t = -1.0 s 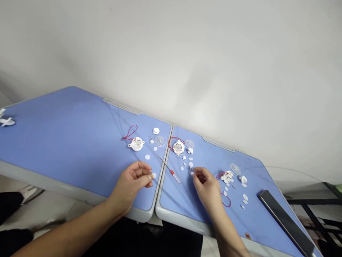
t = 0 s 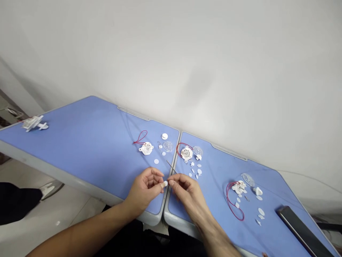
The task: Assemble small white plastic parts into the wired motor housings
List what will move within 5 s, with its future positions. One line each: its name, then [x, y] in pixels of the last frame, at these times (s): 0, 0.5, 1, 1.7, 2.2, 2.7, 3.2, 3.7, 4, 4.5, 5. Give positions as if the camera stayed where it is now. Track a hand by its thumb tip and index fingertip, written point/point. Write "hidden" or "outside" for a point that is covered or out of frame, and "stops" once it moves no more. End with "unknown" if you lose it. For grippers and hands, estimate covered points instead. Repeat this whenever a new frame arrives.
white motor housing with red wire: [146, 148] [146, 148] [148, 149] [150, 148] [151, 149] [156, 147] [168, 156] stops
small white plastic gear: [166, 183] [159, 182] [159, 184] [157, 185] [158, 186] [164, 178] [175, 158] [175, 160] [175, 159] [177, 157] [173, 159]
left hand: [167, 183]/[163, 178] [160, 184]/[157, 177] [147, 142]/[146, 142] [152, 143]/[146, 138] [157, 144]/[152, 146] [159, 141]/[154, 146] [171, 148]/[168, 151] [175, 153]/[170, 151] [173, 161]/[172, 152] [173, 163]/[173, 153] [172, 164]/[173, 152]
right hand: [169, 181]/[168, 184] [157, 179]/[160, 184] [158, 184]/[161, 187] [159, 185]/[160, 187] [160, 185]/[159, 187] [163, 174]/[164, 179] [178, 157]/[178, 162] [178, 163]/[176, 165] [179, 163]/[177, 164] [182, 161]/[177, 164] [179, 164]/[174, 164]

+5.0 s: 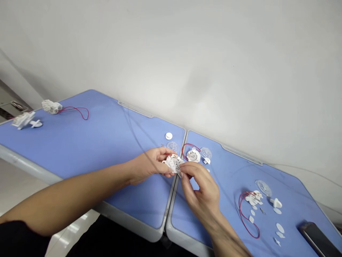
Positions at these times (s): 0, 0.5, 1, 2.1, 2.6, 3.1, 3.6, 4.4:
white motor housing with red wire: [174, 163] [170, 150] [165, 142] [167, 146] [166, 146] [165, 146] [161, 136] [158, 132]
small white plastic gear: [178, 168] hidden hidden [152, 174] stops
tiny white plastic pinion: hidden hidden hidden hidden hidden [167, 149] [140, 176] hidden
left hand: [176, 174]/[178, 157] [172, 158]/[173, 145] [167, 147]/[168, 136] [168, 152]/[170, 139] [168, 156]/[171, 139] [169, 154]/[171, 141] [160, 134]/[162, 130] [157, 131]/[160, 126]
right hand: [185, 174]/[179, 174] [180, 178]/[174, 180] [163, 173]/[158, 175] [178, 158]/[172, 155] [168, 152]/[166, 149] [170, 150]/[169, 150] [145, 175]/[142, 175] [144, 157]/[141, 157]

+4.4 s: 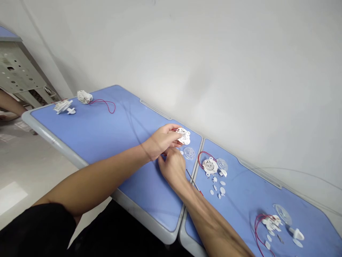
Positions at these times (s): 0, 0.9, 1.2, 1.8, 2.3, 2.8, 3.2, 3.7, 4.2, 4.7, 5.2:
white motor housing with red wire: [183, 136] [184, 138] [183, 139] [176, 127] [176, 129] [177, 129] [178, 130] [180, 135] [191, 154] [192, 156] [191, 157]
small white plastic gear: [169, 175] [169, 175] [169, 175] [169, 175] [169, 175] [169, 175] [169, 175] [169, 175] [197, 158] stops
small white plastic gear: hidden hidden [184, 143] [158, 158] [159, 157] [164, 150] [164, 149] [164, 149] hidden hidden hidden
left hand: [183, 135]/[185, 130] [182, 135]/[187, 133] [183, 136]/[187, 134] [175, 123]/[177, 123] [175, 125]/[177, 124] [175, 125]/[177, 125] [176, 126]/[179, 126] [179, 130]/[182, 130] [194, 147]/[194, 148] [194, 155]/[196, 152] [195, 156]/[198, 154]
right hand: [162, 156]/[159, 157] [186, 146]/[185, 142] [186, 145]/[184, 143] [161, 159]/[159, 159] [162, 157]/[160, 157] [167, 151]/[164, 149] [174, 173]/[170, 173] [173, 176]/[170, 175] [199, 160]/[195, 157] [199, 161]/[196, 159] [198, 162]/[194, 160]

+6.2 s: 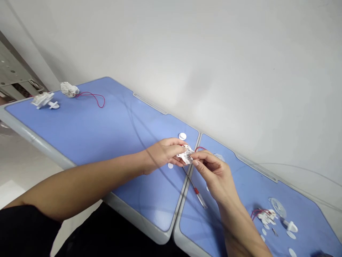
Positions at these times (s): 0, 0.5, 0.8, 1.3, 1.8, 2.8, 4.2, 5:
left hand: [189, 150]/[193, 150] [191, 161]/[194, 152] [191, 164]/[192, 147] [190, 162]/[190, 146] [189, 163]/[191, 147] [189, 164]/[190, 148] [191, 164]/[191, 146] [191, 163]/[191, 147]
right hand: [193, 160]/[190, 158] [194, 160]/[190, 157] [193, 159]/[191, 157] [194, 159]/[190, 157] [194, 161]/[192, 159] [193, 162]/[191, 160] [197, 158]/[196, 160] [196, 158]/[195, 161]

